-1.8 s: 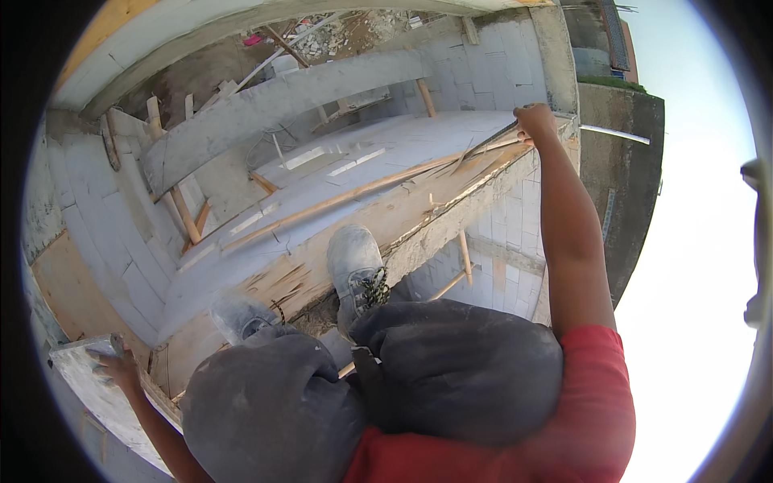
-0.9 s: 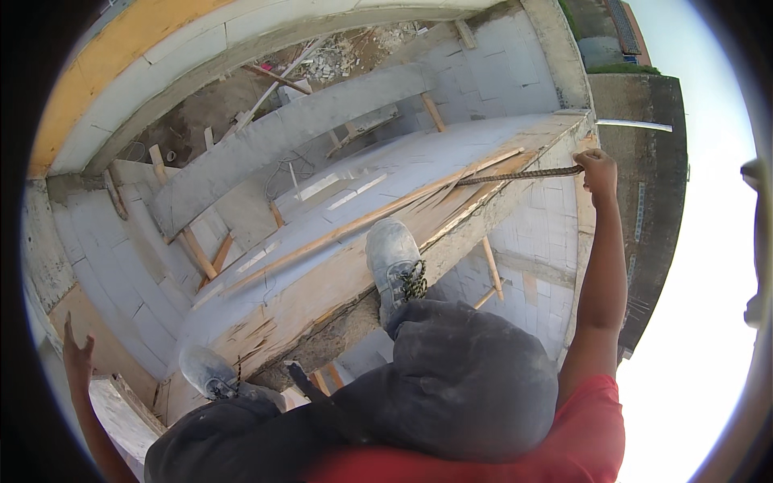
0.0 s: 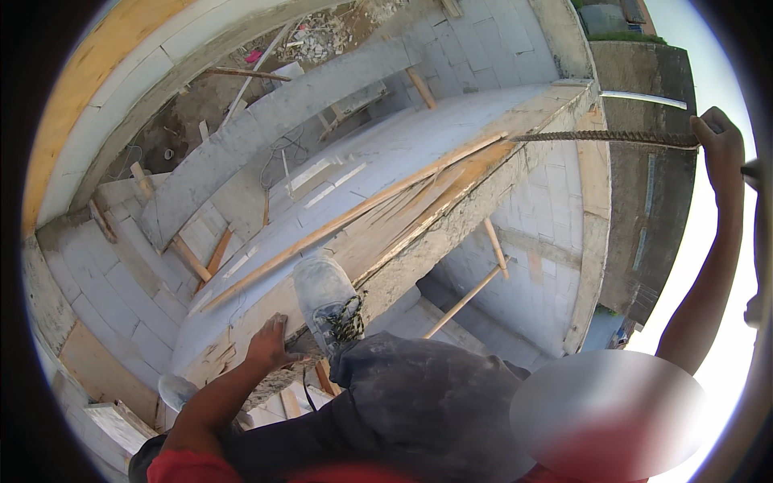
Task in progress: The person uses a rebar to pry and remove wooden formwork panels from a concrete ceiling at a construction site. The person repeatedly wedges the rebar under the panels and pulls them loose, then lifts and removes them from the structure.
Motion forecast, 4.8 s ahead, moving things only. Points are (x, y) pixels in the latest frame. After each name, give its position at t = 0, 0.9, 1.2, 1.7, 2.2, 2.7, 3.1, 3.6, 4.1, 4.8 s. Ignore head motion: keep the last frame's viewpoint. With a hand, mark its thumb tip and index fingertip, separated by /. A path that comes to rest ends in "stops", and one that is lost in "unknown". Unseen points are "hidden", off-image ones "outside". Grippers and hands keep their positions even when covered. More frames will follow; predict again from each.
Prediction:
ribbed steel rebar pry bar: (604, 136) (538, 95) (530, 95) (561, 138) (565, 139) (563, 141) (555, 165) (500, 83) (536, 173) (478, 105)
long thin wooden strip: (356, 213) (356, 213) (356, 213) (356, 213) (356, 213) (367, 207) (351, 213) (337, 221) (339, 215) (326, 225)
right hand: (691, 116)/(693, 124) (582, 35)/(592, 38) (568, 27)/(578, 26) (643, 115)/(636, 132) (649, 122)/(628, 136) (639, 120)/(638, 127) (632, 175)/(620, 176) outside (599, 188)/(598, 194) (478, 42)/(488, 46)

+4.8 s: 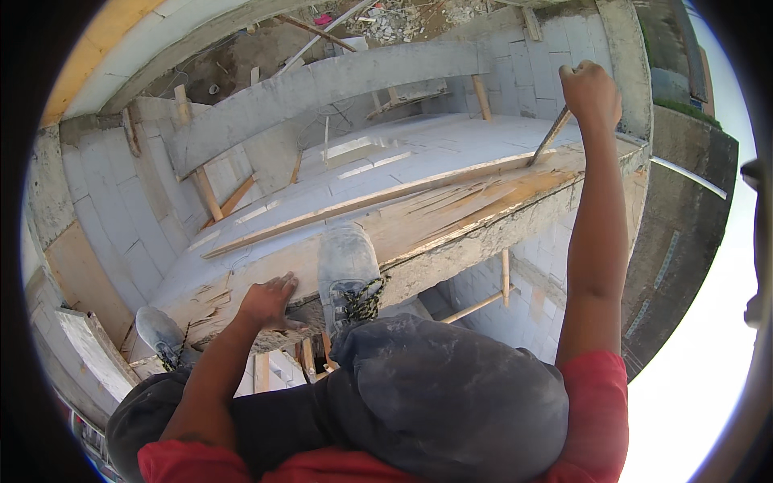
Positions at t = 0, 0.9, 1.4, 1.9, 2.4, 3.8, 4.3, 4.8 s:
ribbed steel rebar pry bar: (553, 132) (503, 102) (358, 166) (378, 181) (417, 175) (632, 256) (626, 251) (620, 251)
long thin wooden strip: (374, 199) (390, 156) (313, 135) hidden hidden hidden hidden hidden
right hand: (572, 73)/(578, 80) (496, 48)/(507, 50) (395, 139)/(405, 142) (389, 193)/(398, 187) (430, 179)/(439, 176) (707, 314)/(695, 332) (705, 301)/(692, 309) (698, 304)/(684, 314)

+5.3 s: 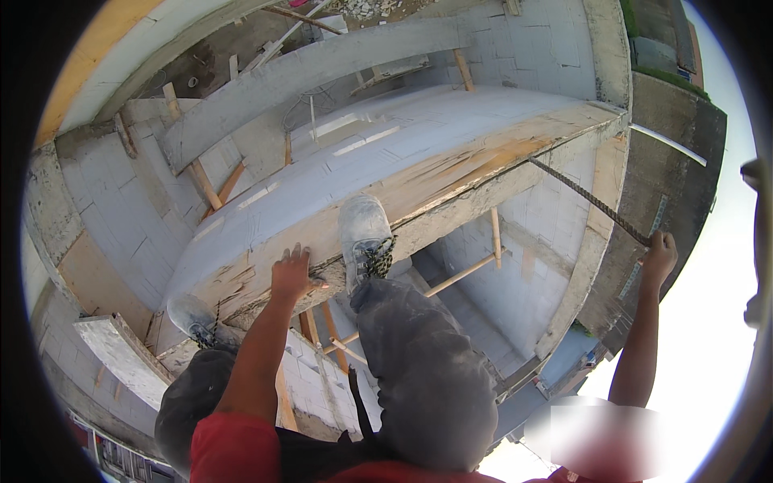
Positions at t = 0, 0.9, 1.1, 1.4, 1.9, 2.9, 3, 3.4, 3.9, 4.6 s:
ribbed steel rebar pry bar: (589, 197) (594, 209) (590, 213) (616, 227) (313, 374) (149, 385) (144, 406) (127, 439) (80, 326) (81, 316)
left hand: (324, 288)/(303, 248) (313, 376)/(287, 361) (324, 393)/(300, 378) (264, 396)/(247, 384) (217, 419)/(218, 409) (175, 408)/(185, 399) (165, 392)/(189, 377) (116, 377)/(125, 379) (76, 321)/(78, 324) (80, 314)/(76, 325)
right hand: (660, 233)/(654, 244) (620, 242)/(616, 241) (615, 250)/(613, 247) (664, 265)/(662, 259) (494, 411)/(501, 400) (229, 403)/(238, 402) (219, 435)/(229, 430) outside (206, 268)/(205, 250) (234, 250)/(237, 237)

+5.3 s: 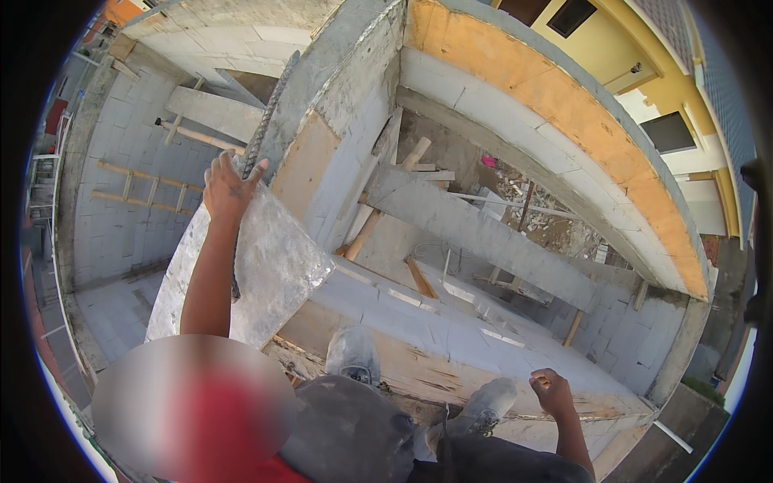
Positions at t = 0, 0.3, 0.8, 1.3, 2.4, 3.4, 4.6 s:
ribbed steel rebar pry bar: (248, 167) (258, 138) (246, 167) (274, 108) (317, 49) stops
left hand: (264, 165)/(229, 154) (286, 136)/(251, 115) (264, 172)/(233, 160) (283, 110)/(265, 110) (352, 92)/(337, 54) (335, 94)/(326, 59) (314, 85)/(289, 79)
right hand: (533, 380)/(536, 377) (535, 383)/(537, 380) (544, 396)/(544, 395) (544, 412)/(543, 412) (582, 415)/(587, 412) (565, 93)/(576, 62) unknown

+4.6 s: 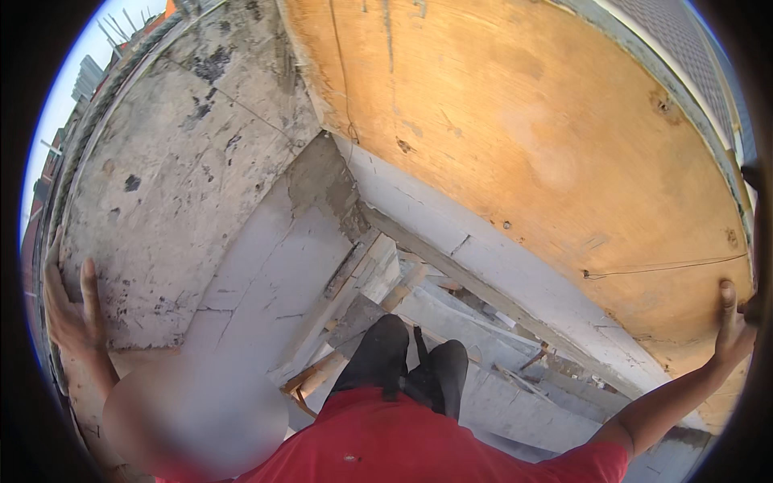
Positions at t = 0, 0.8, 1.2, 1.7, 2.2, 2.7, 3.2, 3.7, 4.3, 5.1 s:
ribbed steel rebar pry bar: (82, 130) (85, 213) (103, 197) (60, 324) hidden hidden hidden outside outside outside
left hand: (83, 262)/(53, 251) (81, 248)/(74, 239) (80, 225)/(78, 234) unknown

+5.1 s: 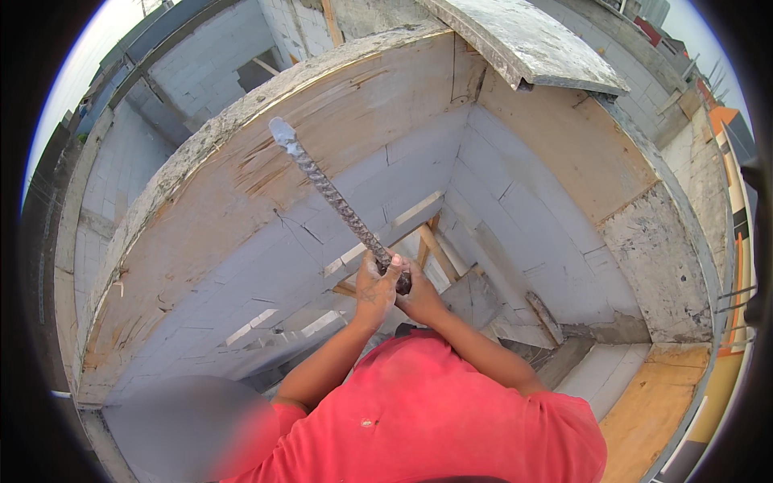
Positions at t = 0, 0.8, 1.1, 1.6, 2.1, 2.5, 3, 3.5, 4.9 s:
ribbed steel rebar pry bar: (348, 215) (472, 253) (473, 250) (480, 272) (452, 268) (432, 284) (428, 257) (428, 220) (429, 234)
left hand: (398, 255)/(390, 256) (230, 121)/(218, 116) (232, 119)/(219, 114) (237, 159)/(226, 110) (247, 142)/(222, 112) (241, 149)/(226, 104) (229, 158)/(217, 111) (226, 166)/(206, 125) (219, 174)/(190, 133)
right hand: (388, 292)/(400, 270) (458, 286)/(468, 296) (461, 289)/(473, 299) (473, 321)/(480, 331) (462, 322)/(474, 329) (455, 331)/(468, 335) (442, 301)/(452, 305) (416, 241)/(419, 250) (416, 256)/(419, 261)

